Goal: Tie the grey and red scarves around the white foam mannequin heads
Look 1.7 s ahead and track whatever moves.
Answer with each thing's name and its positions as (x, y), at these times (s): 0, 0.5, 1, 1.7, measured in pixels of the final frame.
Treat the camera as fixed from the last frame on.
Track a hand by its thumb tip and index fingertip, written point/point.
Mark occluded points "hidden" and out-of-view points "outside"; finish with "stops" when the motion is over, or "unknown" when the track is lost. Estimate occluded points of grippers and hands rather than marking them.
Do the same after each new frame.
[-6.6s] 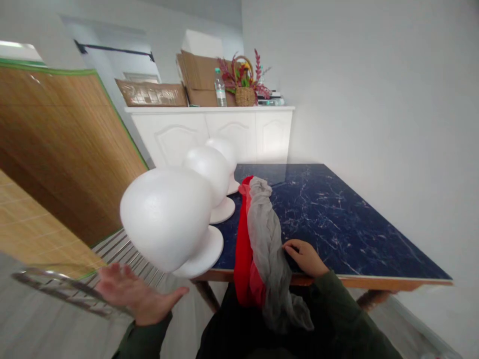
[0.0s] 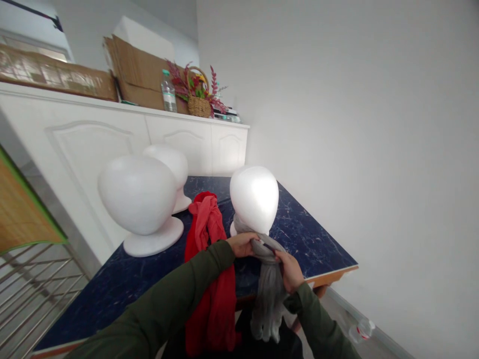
white foam mannequin head: (254, 201) (270, 200) (264, 203) (282, 177)
grey scarf: (268, 267) (267, 254) (261, 250) (279, 203)
left hand: (261, 241)/(259, 244) (240, 227)/(246, 226) (248, 240)/(249, 228) (280, 199)/(278, 192)
right hand: (276, 251)/(276, 260) (280, 245)/(282, 254) (274, 240)/(272, 235) (288, 198)/(287, 197)

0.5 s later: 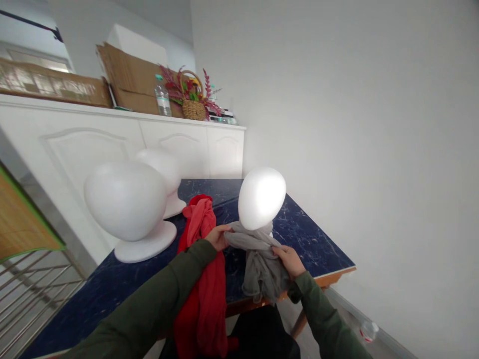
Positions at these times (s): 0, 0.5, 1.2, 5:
white foam mannequin head: (261, 201) (257, 205) (279, 176) (281, 178)
grey scarf: (260, 257) (254, 253) (276, 203) (280, 206)
coral red scarf: (207, 269) (207, 269) (207, 269) (250, 347)
left hand: (232, 230)/(238, 229) (240, 243)/(242, 230) (277, 200)/(275, 193) (238, 310)/(240, 263)
right hand: (274, 247)/(276, 256) (268, 243)/(267, 238) (284, 199)/(284, 197) (265, 345)/(256, 313)

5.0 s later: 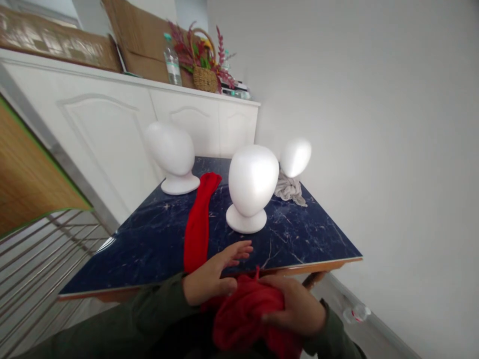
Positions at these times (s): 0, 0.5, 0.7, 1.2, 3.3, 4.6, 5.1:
coral red scarf: (249, 311) (262, 303) (258, 305) (250, 306) (240, 226) (241, 228) (239, 231)
left hand: (240, 280)/(245, 239) (239, 273)/(240, 285) (237, 255)/(238, 266) (244, 290)/(256, 273) (225, 213)/(240, 215) (242, 232)/(246, 225) (235, 227)/(232, 226)
right hand: (263, 313)/(257, 285) (281, 263)/(270, 264) (273, 280)/(265, 269) (269, 261)/(270, 264) (257, 211)/(257, 214) (223, 236)/(241, 217) (245, 230)/(248, 228)

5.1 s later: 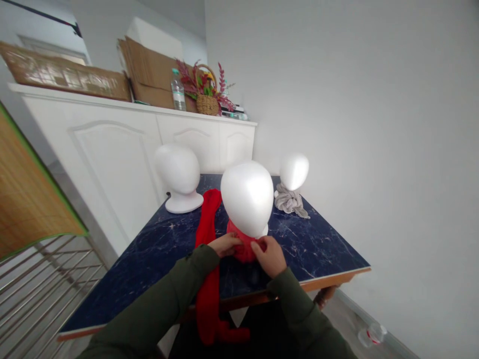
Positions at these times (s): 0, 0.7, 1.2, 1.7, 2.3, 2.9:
white foam mannequin head: (248, 200) (256, 202) (254, 198) (253, 194) (319, 188) (314, 188)
coral red scarf: (245, 247) (247, 243) (246, 237) (244, 234) (303, 218) (297, 218)
left hand: (246, 243)/(242, 242) (239, 240)/(246, 235) (233, 230)/(239, 227) (233, 219)/(233, 221) (294, 213)/(298, 214) (231, 222)/(226, 213)
right hand: (256, 246)/(258, 243) (257, 242)/(255, 241) (260, 235)/(255, 240) (256, 236)/(258, 233) (310, 219)/(314, 219) (308, 222)/(316, 217)

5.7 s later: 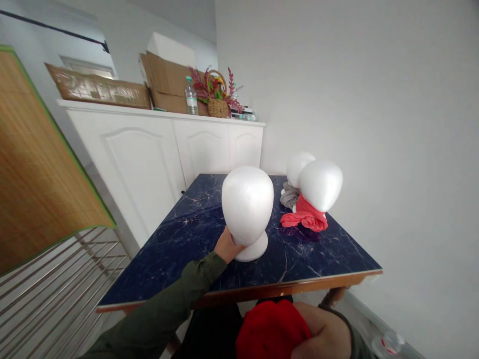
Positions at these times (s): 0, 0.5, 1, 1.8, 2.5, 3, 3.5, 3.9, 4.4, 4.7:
bright red scarf: hidden (251, 329) (250, 253) (271, 250) (280, 250) (247, 255) (241, 264) (250, 265) (248, 253) (246, 248)
left hand: (248, 242)/(236, 219) (250, 336)/(253, 318) (177, 224)/(177, 237) unknown

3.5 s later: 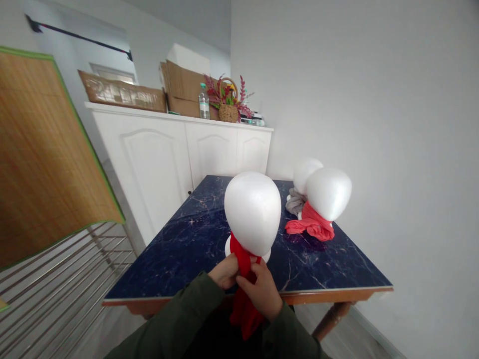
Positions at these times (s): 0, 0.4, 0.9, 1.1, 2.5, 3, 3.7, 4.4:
white foam mannequin head: (252, 214) (252, 214) (252, 214) (252, 214) (357, 223) (356, 222) (354, 224) (349, 228)
bright red scarf: (245, 271) (254, 272) (253, 259) (250, 254) (332, 263) (332, 263) (328, 262) (328, 270)
left hand: (258, 258)/(260, 256) (248, 249)/(254, 250) (224, 250)/(235, 239) (214, 249)/(220, 232) (322, 258)/(326, 256) (309, 246)/(311, 246) (299, 252)/(302, 243) (251, 269)/(252, 256)
right hand: (239, 279)/(240, 275) (274, 269)/(269, 268) (278, 248)/(277, 254) (275, 247)/(272, 250) (348, 268)/(347, 263) (356, 269)/(349, 269) (356, 265)/(353, 263) (269, 268)/(265, 266)

